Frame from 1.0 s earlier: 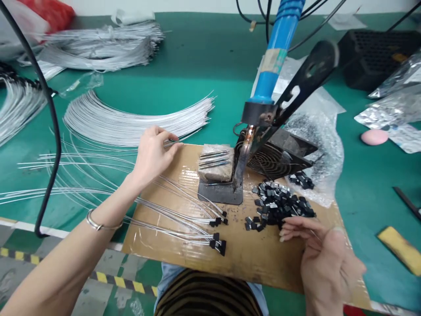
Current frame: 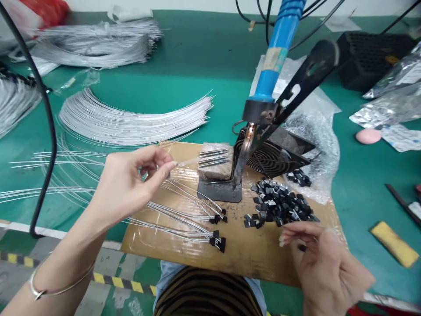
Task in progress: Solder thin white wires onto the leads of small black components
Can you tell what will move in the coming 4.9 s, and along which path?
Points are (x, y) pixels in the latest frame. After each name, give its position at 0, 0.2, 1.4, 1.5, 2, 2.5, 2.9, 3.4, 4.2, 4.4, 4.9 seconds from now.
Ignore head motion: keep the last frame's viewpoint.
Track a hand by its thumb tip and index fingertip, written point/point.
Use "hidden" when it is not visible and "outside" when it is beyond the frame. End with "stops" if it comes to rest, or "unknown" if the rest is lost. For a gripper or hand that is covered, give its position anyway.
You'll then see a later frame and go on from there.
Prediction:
pair of thin white wires: (118, 165) (134, 175) (142, 183) (142, 184) (150, 189) (150, 190) (150, 192) (150, 193) (150, 191) (149, 190) (150, 194)
thin silver solder wire: (294, 259) (276, 257) (261, 233) (259, 223) (265, 235) (267, 236) (267, 235) (266, 230) (267, 231) (267, 234) (267, 231)
left hand: (175, 165)/(169, 171) (192, 210)/(183, 220) (227, 221)/(224, 235) (225, 217)/(222, 232) (224, 214)/(221, 226) (224, 215)/(222, 222) (225, 217)/(223, 225) (226, 219)/(224, 227) (225, 215)/(224, 224) stops
right hand: (321, 232)/(290, 231) (272, 228)/(256, 243) (241, 220)/(241, 238) (260, 210)/(258, 227) (240, 215)/(230, 212) (235, 218)/(230, 212) (236, 217)/(231, 216) (239, 216)/(235, 221) (240, 215)/(233, 217) (238, 216)/(233, 219) (241, 214)/(236, 223)

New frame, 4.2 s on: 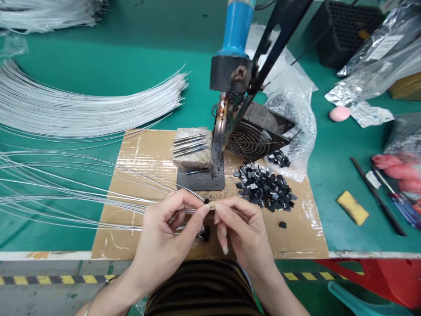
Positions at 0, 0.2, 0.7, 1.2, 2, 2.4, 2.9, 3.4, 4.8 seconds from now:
thin silver solder wire: (247, 219) (247, 222) (247, 219) (247, 228) (250, 220) (250, 224) (250, 220) (250, 219) (248, 225)

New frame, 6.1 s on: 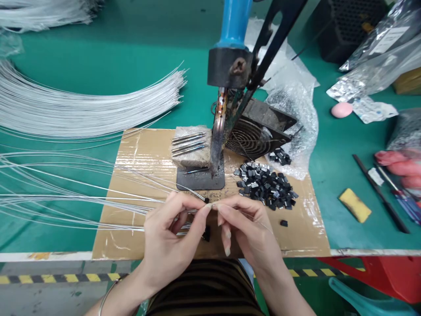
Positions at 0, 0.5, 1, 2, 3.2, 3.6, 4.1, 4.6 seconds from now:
pair of thin white wires: (107, 190) (109, 191) (111, 197) (113, 194) (118, 180) (120, 173) (119, 171) (118, 170)
small black component: hidden hidden (241, 195) (216, 201) (217, 187) (216, 180) stops
thin silver solder wire: (252, 217) (256, 218) (270, 231) (258, 218) (242, 207) (247, 215) (252, 214) (252, 213)
left hand: (203, 209)/(204, 215) (203, 209)/(204, 211) (201, 205)/(202, 205) (206, 206)/(208, 210) (207, 191)/(207, 195) (205, 182)/(207, 185) (204, 179)/(206, 182) (203, 178)/(205, 181)
right hand: (219, 206)/(216, 215) (219, 206)/(214, 209) (244, 191)/(242, 189) (220, 197)/(218, 199) (242, 198)/(243, 213) (228, 195)/(234, 207) (227, 192)/(235, 202) (226, 191)/(234, 201)

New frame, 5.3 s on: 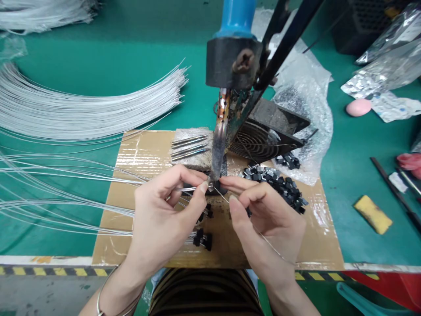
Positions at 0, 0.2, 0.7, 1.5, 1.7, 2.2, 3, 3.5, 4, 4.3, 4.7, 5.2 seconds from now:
pair of thin white wires: (109, 179) (109, 179) (107, 179) (104, 178) (103, 178) (102, 179) (100, 179) (99, 178) stops
thin silver solder wire: (258, 231) (257, 232) (258, 232) (254, 232) (254, 233) (252, 234) stops
left hand: (205, 186)/(209, 191) (205, 186)/(207, 191) (206, 185)/(208, 191) (205, 188)/(208, 193) (203, 188)/(207, 193) (204, 187)/(209, 194) (203, 188)/(208, 194) (202, 189)/(206, 195) (202, 189)/(207, 195) (203, 190)/(207, 196) (201, 190)/(206, 198) (203, 191)/(206, 200)
right hand: (229, 202)/(236, 216) (229, 202)/(237, 217) (231, 202)/(236, 215) (227, 203)/(234, 215) (229, 202)/(234, 214) (227, 202)/(231, 212) (225, 205)/(229, 212) (224, 206)/(227, 212) (225, 205)/(226, 211) (225, 204)/(227, 210) (223, 205)/(225, 211) (222, 204)/(223, 208)

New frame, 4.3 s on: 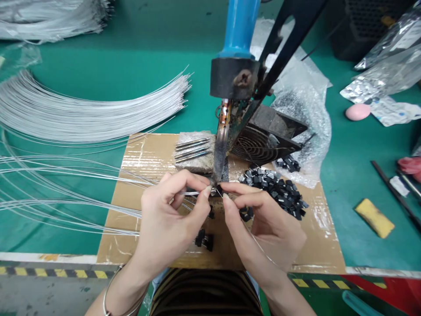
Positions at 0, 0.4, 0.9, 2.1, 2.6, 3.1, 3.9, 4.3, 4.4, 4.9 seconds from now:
pair of thin white wires: (111, 178) (110, 179) (109, 179) (109, 178) (107, 182) (106, 176) (100, 215) (100, 215) (100, 215) hidden
small black component: (218, 189) (218, 189) (218, 189) (218, 190) (216, 193) (203, 209) (204, 195) stops
pair of thin white wires: hidden hidden hidden hidden hidden hidden (71, 143) (44, 140) (30, 147) (85, 193)
thin silver solder wire: (251, 233) (251, 235) (251, 235) (251, 235) (256, 232) (345, 257) (332, 257) (324, 257) (319, 255) (254, 240)
left hand: (205, 191)/(210, 196) (204, 191)/(208, 198) (205, 192)/(209, 200) (206, 191)/(209, 196) (204, 194)/(204, 200) (189, 214)/(195, 214) (153, 125)/(155, 128) (124, 129)/(132, 134) (123, 144)/(127, 151) (180, 228)/(175, 245)
right hand: (227, 204)/(228, 210) (225, 205)/(226, 211) (224, 205)/(225, 208) (224, 205)/(225, 209) (275, 190)/(264, 197) (326, 212)/(286, 214) unknown

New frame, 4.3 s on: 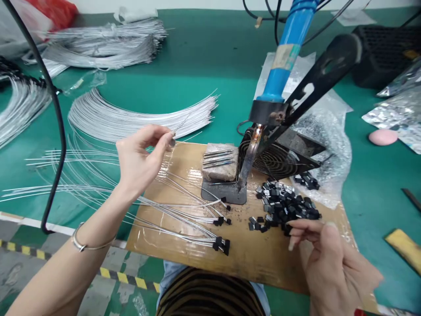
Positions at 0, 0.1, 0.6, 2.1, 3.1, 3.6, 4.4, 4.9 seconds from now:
pair of thin white wires: (122, 140) (117, 144) (142, 181) (156, 190) (155, 193) (154, 195) stops
thin silver solder wire: (345, 274) (340, 270) (273, 244) (272, 239) (276, 236) (282, 234) (275, 238) (277, 234)
left hand: (170, 136)/(173, 140) (170, 148)/(170, 153) (205, 223)/(200, 237) (230, 214)/(226, 223) unknown
right hand: (323, 225)/(294, 225) (314, 223)/(290, 227) (222, 231)/(224, 244) (239, 218)/(233, 213) (243, 215)/(236, 218) (242, 212)/(237, 221) (240, 214)/(234, 215) (243, 212)/(239, 220)

